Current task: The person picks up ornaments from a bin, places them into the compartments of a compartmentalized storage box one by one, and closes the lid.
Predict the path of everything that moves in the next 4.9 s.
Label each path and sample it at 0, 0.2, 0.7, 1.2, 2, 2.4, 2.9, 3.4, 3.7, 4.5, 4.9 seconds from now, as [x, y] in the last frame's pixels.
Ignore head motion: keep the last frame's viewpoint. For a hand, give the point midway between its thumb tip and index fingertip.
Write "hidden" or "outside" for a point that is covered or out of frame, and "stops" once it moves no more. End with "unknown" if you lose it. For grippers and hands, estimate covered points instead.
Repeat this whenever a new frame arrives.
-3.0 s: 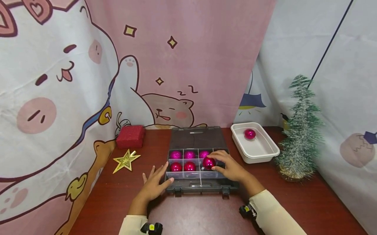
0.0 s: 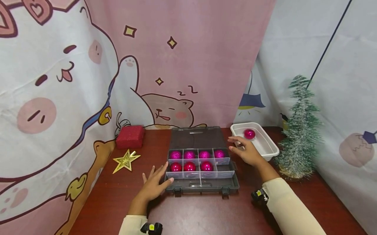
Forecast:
right hand: [233, 143] [242, 137] [252, 129] [255, 129] [251, 135] [252, 137] [253, 139] [251, 137] [250, 134] [261, 127] [254, 129]

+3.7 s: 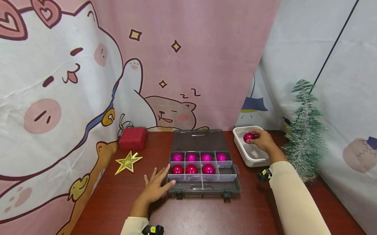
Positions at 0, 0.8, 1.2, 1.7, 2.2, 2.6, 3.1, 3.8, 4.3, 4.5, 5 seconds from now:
shiny pink ball ornament: [249, 138] [254, 135] [254, 135] [246, 137] [238, 145] [232, 155] [227, 161] [226, 166] [226, 166] [225, 168] [224, 170]
right hand: [253, 137] [264, 130] [257, 133] [250, 137] [243, 146] [237, 155] [233, 162] stops

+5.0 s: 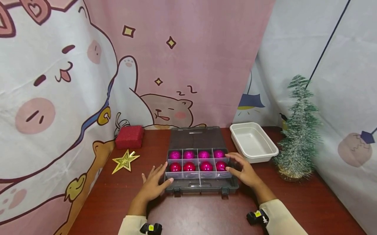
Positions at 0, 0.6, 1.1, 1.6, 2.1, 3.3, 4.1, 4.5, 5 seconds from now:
left hand: [174, 171] [170, 156] [172, 152] [173, 151] [173, 152] [173, 151] stops
right hand: [230, 162] [230, 152] [229, 150] [230, 151] [230, 150] [230, 150] [231, 149] stops

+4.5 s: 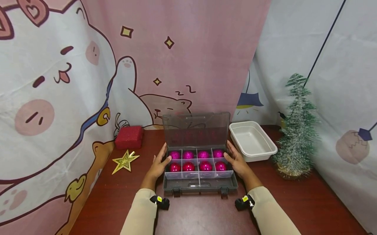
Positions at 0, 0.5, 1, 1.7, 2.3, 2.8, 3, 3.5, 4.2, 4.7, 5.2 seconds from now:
translucent gray storage box lid: [196, 131] [196, 131] [195, 132] [197, 138] [197, 146] [199, 152] stops
left hand: [172, 150] [172, 148] [173, 145] [169, 146] [168, 151] [170, 160] [172, 163] [175, 169] [177, 172] [177, 174] [177, 176]
right hand: [230, 148] [229, 146] [227, 142] [232, 141] [235, 146] [234, 155] [233, 158] [232, 165] [230, 171] [230, 174] [229, 175]

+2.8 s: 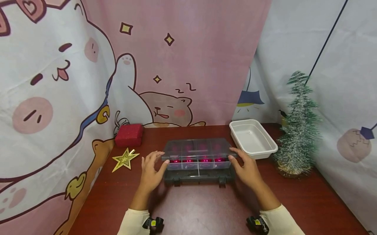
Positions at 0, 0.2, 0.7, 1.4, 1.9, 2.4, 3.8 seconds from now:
left hand: [170, 159] [172, 162] [175, 167] [177, 170] [177, 172] stops
right hand: [234, 153] [234, 157] [232, 163] [231, 169] [230, 172] stops

